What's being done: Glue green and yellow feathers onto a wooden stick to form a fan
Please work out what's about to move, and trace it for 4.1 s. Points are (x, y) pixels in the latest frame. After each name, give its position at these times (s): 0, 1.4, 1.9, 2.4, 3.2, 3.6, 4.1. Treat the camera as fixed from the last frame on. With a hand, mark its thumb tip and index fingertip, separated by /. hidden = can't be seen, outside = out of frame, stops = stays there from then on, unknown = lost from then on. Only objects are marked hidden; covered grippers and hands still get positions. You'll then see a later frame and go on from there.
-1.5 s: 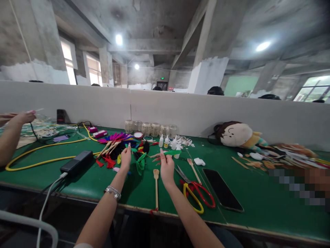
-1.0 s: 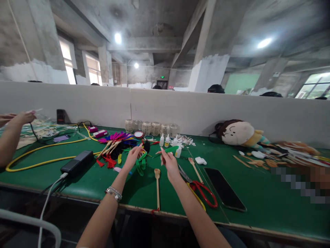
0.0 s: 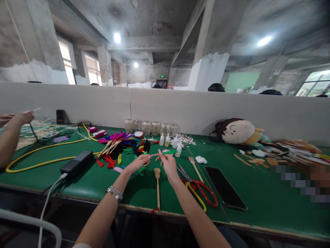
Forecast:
long green feather: (171, 152) (176, 149) (178, 149) (175, 149) (171, 151) (171, 152) (165, 154)
left hand: (152, 156)/(147, 163) (147, 155)/(144, 159) (132, 151)/(131, 145) (134, 156)/(129, 153) (131, 155)/(125, 148) (129, 153)/(127, 149) (134, 145)/(134, 147)
right hand: (159, 150)/(156, 157) (165, 147)/(162, 154) (167, 147)/(165, 155) (164, 148)/(163, 156) (158, 151)/(158, 160) (158, 152)/(157, 160) (158, 152)/(154, 158)

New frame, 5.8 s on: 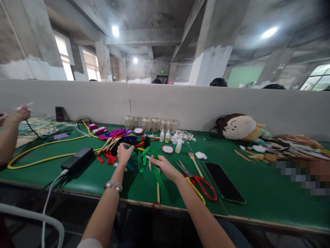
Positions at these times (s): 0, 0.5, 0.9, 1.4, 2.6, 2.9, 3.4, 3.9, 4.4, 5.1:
long green feather: (157, 174) (157, 174) (154, 180) (156, 176) (159, 172) (157, 173) (153, 180) (151, 178) (152, 178) hidden
right hand: (148, 156)/(151, 166) (148, 157)/(150, 168) (145, 160)/(149, 170) (148, 158)/(151, 169) (151, 153)/(153, 163) (149, 154)/(151, 163) (148, 165)/(148, 169) (145, 158)/(146, 171) (146, 157)/(148, 168) (160, 146)/(156, 155)

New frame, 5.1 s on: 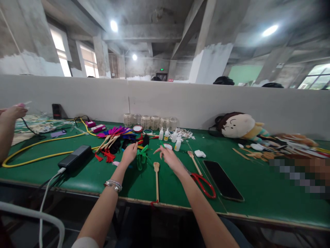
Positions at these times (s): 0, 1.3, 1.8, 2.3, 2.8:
wooden stick with paddle head and red tassel: (157, 180) (162, 176) (158, 175) (153, 180) hidden
long green feather: hidden (177, 146) (183, 146) (175, 156) (171, 159)
left hand: (138, 144)/(138, 151) (160, 179)/(157, 182) (154, 176)/(155, 183) (152, 168)/(150, 174) unknown
right hand: (159, 144)/(156, 153) (171, 146)/(172, 161) (178, 144)/(171, 154) (168, 156)/(165, 168) (165, 162)/(162, 163)

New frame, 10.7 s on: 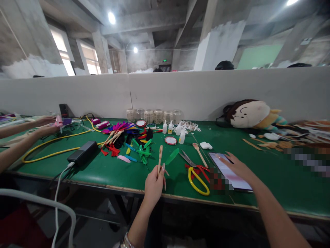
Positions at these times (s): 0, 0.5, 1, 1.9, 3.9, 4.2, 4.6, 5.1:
long green feather: (173, 156) (176, 166) (188, 156) (180, 164) (180, 164) (179, 162) (180, 163) (184, 162)
left hand: (164, 167)/(165, 174) (168, 169)/(168, 180) unknown
right hand: (220, 155)/(227, 152) (184, 161)/(179, 156) (194, 150)/(193, 161) (184, 154)/(178, 162) unknown

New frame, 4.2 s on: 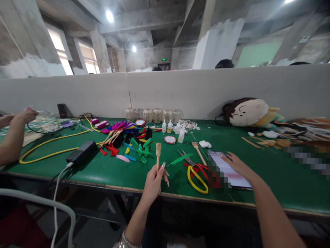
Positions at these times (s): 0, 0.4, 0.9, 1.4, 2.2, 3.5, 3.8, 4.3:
wooden stick with paddle head and red tassel: (158, 163) (158, 162) (158, 162) (162, 163) (164, 165) (157, 164) (164, 168) (167, 171)
long green feather: (178, 161) (179, 162) (183, 160) (187, 161) (193, 140) (176, 152) (195, 141) (199, 139)
left hand: (164, 165)/(166, 173) (162, 165)/(163, 177) (163, 165)/(165, 175) (166, 167)/(167, 176) (166, 167)/(169, 179) (163, 166)/(162, 168) (168, 170)/(167, 173) (171, 176)/(169, 179)

